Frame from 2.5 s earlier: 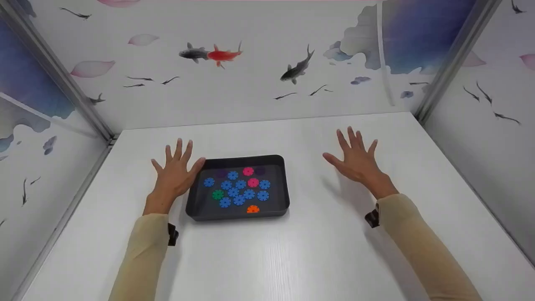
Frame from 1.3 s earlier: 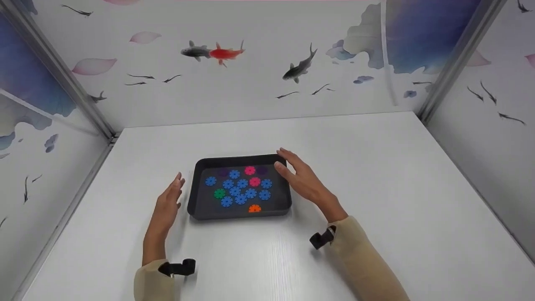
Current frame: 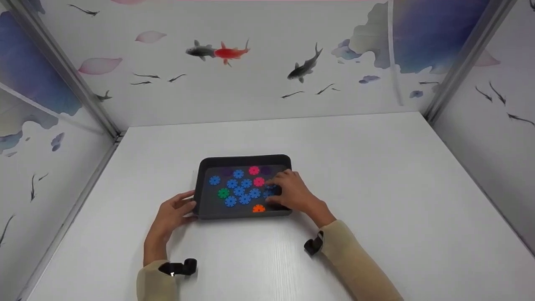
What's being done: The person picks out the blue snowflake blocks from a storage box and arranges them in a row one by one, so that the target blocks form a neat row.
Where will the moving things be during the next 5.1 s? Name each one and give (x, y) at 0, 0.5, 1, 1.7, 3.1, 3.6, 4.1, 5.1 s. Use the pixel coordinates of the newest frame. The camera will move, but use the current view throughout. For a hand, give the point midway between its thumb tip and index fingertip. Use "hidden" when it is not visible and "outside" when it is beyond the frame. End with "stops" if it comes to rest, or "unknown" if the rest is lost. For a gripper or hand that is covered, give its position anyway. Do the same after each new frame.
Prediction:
blue snowflake block: (267, 193) (267, 193) (267, 193) (266, 196) (268, 195) (268, 190) (275, 178) (302, 170)
right hand: (269, 194) (270, 194) (271, 195) (271, 197) (273, 195) (273, 190) (281, 180) (306, 173)

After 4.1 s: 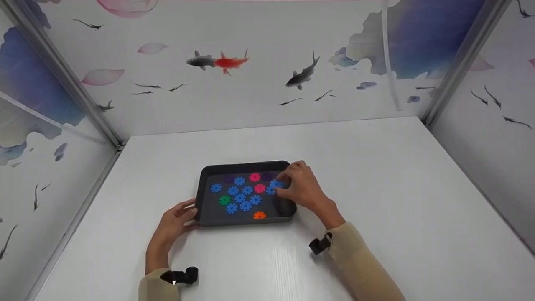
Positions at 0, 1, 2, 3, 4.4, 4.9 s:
blue snowflake block: (276, 184) (302, 176) (306, 183) hidden (308, 185) (308, 185)
right hand: (281, 186) (307, 179) (309, 182) (276, 184) (274, 192) (274, 191)

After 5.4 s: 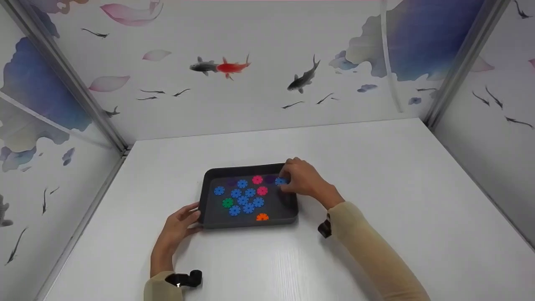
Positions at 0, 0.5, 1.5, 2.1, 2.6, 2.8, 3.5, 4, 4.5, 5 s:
blue snowflake block: (280, 181) (301, 171) (322, 185) stops
right hand: (284, 183) (305, 174) (325, 187) (323, 188) (308, 178) (296, 180) (267, 196) (261, 199) (260, 203) (259, 204)

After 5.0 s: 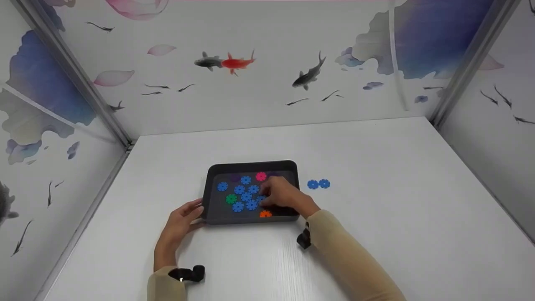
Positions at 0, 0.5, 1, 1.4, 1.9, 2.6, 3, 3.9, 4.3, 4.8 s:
blue snowflake block: (261, 200) (261, 200) (264, 199) (272, 190) (291, 182) (324, 182) (335, 181) stops
right hand: (263, 201) (264, 202) (267, 200) (275, 192) (294, 184) (325, 184) (336, 183) (338, 184) (335, 183) (312, 178)

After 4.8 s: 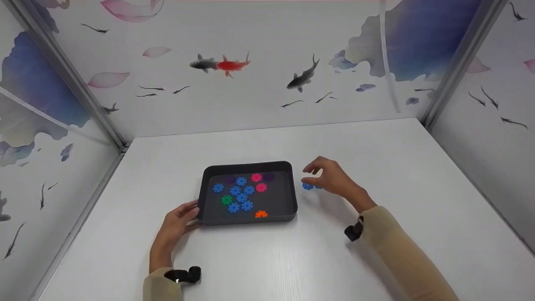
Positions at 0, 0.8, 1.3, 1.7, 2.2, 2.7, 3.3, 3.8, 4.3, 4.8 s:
blue snowflake block: (247, 205) (247, 205) (247, 205) (246, 205) (246, 205) (246, 205) (249, 201) (262, 188) (267, 214) (267, 214)
right hand: (307, 179) (258, 198) (252, 204) (250, 205) (251, 205) (250, 208) (252, 201) (267, 191) (274, 199) (271, 212)

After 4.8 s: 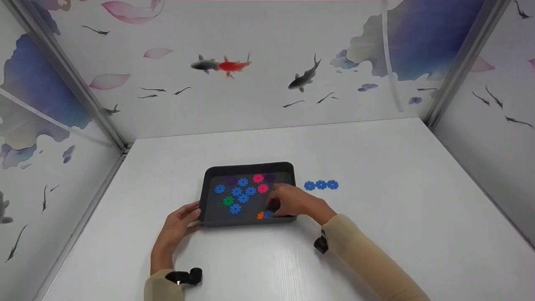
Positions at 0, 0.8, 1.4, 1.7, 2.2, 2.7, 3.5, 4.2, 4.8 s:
blue snowflake block: (268, 215) (268, 207) (267, 206) (269, 205) (277, 192) (302, 179) (340, 177) (343, 183) (342, 183)
right hand: (273, 213) (271, 208) (271, 208) (272, 206) (281, 194) (307, 182) (343, 180) (346, 186) (343, 181)

